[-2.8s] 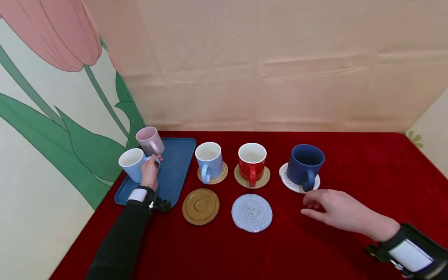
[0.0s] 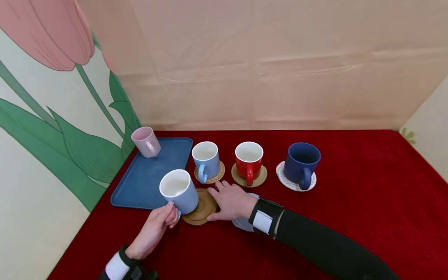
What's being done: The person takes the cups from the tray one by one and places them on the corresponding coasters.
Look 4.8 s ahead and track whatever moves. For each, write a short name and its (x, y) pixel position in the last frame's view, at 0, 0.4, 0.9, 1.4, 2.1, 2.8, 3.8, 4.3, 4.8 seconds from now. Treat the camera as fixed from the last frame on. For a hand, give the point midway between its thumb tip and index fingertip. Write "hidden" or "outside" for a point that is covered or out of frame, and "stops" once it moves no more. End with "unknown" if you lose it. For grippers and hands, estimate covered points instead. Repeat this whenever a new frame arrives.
light blue mug: (179, 191) (186, 193) (190, 194) (193, 196) stops
left hand: (182, 212) (190, 214) (197, 215) (201, 218) (203, 219) (205, 218) (197, 218) (173, 180) (162, 149)
right hand: (219, 204) (219, 204) (219, 205) (218, 205) (218, 205) (219, 205) (247, 210) (272, 214) (280, 214)

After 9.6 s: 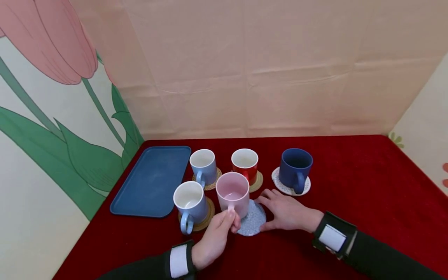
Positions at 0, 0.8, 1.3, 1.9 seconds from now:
pink mug: (233, 194) (241, 201) (245, 202) (246, 203)
left hand: (249, 218) (260, 226) (264, 229) (266, 231)

